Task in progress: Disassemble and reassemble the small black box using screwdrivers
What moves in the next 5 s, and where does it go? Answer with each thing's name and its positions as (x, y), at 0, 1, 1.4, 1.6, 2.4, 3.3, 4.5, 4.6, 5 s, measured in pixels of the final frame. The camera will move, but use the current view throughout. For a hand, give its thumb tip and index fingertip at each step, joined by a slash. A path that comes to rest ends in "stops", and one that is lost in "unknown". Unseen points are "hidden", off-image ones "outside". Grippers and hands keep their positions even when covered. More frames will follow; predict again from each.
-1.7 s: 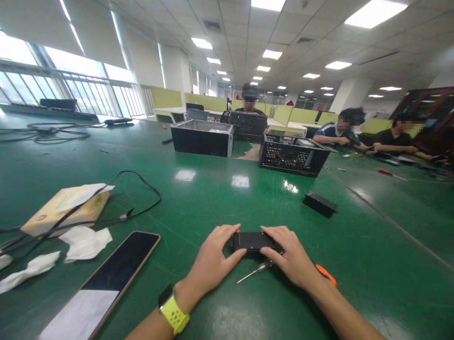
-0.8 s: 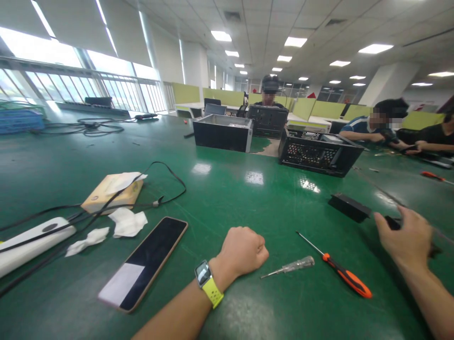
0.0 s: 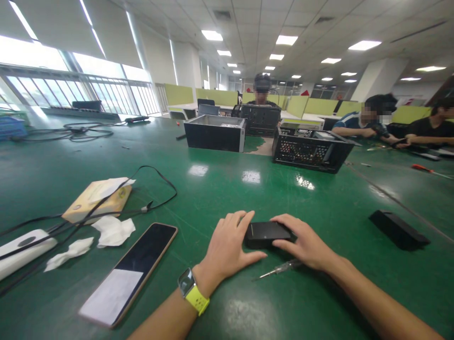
small black box: (270, 234) (272, 246) stops
orange and black screwdriver: (333, 262) (330, 249) (333, 238) (318, 222) (315, 218) (305, 226) (316, 235) stops
clear tester screwdriver: (282, 268) (282, 268) (282, 268) (282, 268) (282, 268) (282, 268) (282, 268) (282, 268) (308, 269)
left hand: (266, 255)/(256, 218) (265, 255)/(264, 236) stops
right hand: (276, 240)/(272, 222) (330, 250)/(323, 257) (329, 239)/(324, 243) (318, 220)/(313, 216) (315, 203)/(322, 215) (307, 207)/(311, 222) (323, 243)/(321, 235) (317, 249)/(315, 242) (321, 269)/(319, 272)

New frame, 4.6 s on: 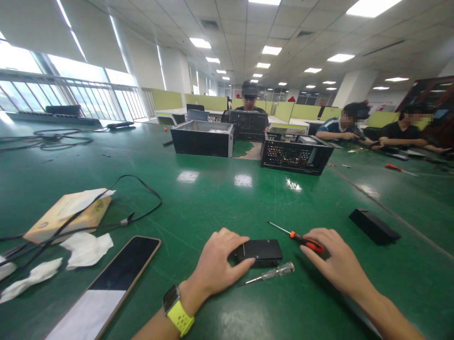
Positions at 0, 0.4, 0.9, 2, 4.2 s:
small black box: (374, 227) (374, 227) (374, 227) (374, 227) (379, 211)
small black box: (258, 253) (259, 253) (259, 254) (260, 249) (334, 202)
clear tester screwdriver: (274, 273) (291, 274) (311, 258) (287, 250) (299, 278)
left hand: (252, 261)/(250, 243) (252, 261)/(250, 243) (252, 260)/(251, 243) (252, 260)/(249, 243) (245, 247)/(245, 236)
right hand: (302, 252)/(301, 245) (305, 272)/(304, 275) (323, 260)/(321, 262) (300, 256)/(294, 253) (383, 217)/(387, 210)

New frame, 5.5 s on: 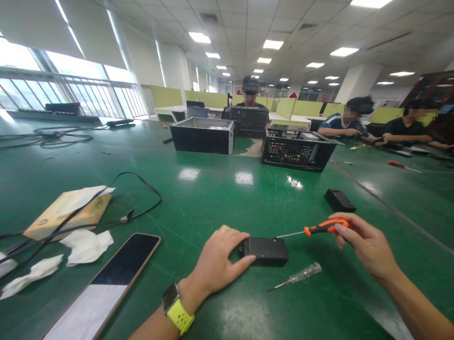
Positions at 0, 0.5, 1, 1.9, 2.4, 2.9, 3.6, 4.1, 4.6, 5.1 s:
orange and black screwdriver: (317, 229) (310, 212) (308, 215) (311, 220) (297, 233) (300, 236) stops
clear tester screwdriver: (299, 276) (299, 276) (299, 276) (299, 276) (299, 276) (299, 276) (302, 274) (313, 266) (315, 260) (318, 257)
right hand: (335, 225)/(330, 219) (325, 200)/(319, 198) (320, 203)/(315, 201) (322, 212)/(318, 210) (309, 219)/(305, 219) (307, 227)/(307, 223) (315, 266)/(316, 261) (325, 272)/(323, 277) (329, 265)/(319, 266) (329, 259)/(322, 262)

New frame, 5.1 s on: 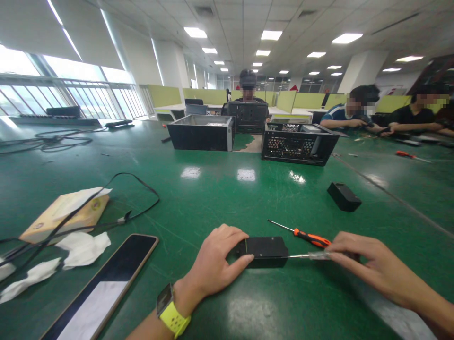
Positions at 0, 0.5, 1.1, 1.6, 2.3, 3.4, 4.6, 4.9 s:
small black box: (265, 251) (265, 251) (261, 248) (259, 249) (263, 250) (329, 211) (401, 227) (402, 228)
clear tester screwdriver: (320, 256) (306, 252) (293, 252) (319, 261) (327, 265) stops
left hand: (251, 257)/(250, 242) (251, 256)/(250, 241) (252, 261)/(251, 241) (252, 258)/(250, 238) (248, 256)/(254, 237) (234, 244)/(237, 222) (238, 248)/(242, 236) (239, 248)/(243, 238)
right hand: (332, 257)/(325, 260) (317, 255)/(309, 253) (305, 256)/(296, 253) (330, 266)/(328, 271) (278, 252)/(275, 233) (332, 216)/(337, 208) (406, 222)/(413, 223) (408, 222)/(412, 222)

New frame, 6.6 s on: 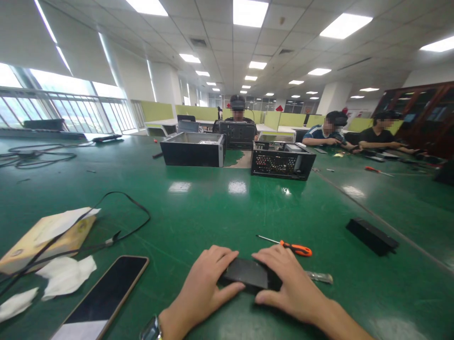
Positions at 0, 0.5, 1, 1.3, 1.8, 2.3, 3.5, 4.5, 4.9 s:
orange and black screwdriver: (288, 246) (288, 249) (301, 251) (299, 253) (278, 240) (270, 236) (262, 252) (275, 230) (282, 245)
left hand: (242, 288)/(241, 256) (241, 284)/(240, 265) (244, 287)/(240, 268) stops
right hand: (259, 297)/(254, 259) (293, 256)/(289, 250) (313, 237)/(308, 245) (309, 240)/(307, 249) (282, 230)/(288, 237) (280, 231)/(271, 220) (265, 234)/(272, 245) (283, 225)/(283, 227) (290, 250)/(290, 242)

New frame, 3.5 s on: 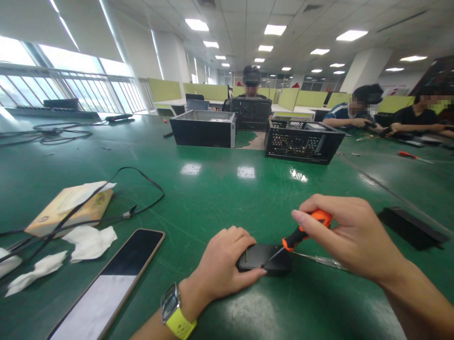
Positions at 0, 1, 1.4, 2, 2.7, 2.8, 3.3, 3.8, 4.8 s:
orange and black screwdriver: (295, 237) (308, 213) (303, 229) stops
clear tester screwdriver: (324, 261) (324, 261) (324, 261) (324, 264) (326, 263) (325, 259) (323, 261) (322, 262) (311, 261)
right hand: (296, 216)/(302, 230) (316, 207)/(313, 210) (311, 235)/(309, 226) (324, 266)/(327, 270) (325, 265)/(322, 271) (325, 261)/(317, 266) (325, 260)/(317, 267) (325, 261)/(318, 267) (305, 263)/(304, 263)

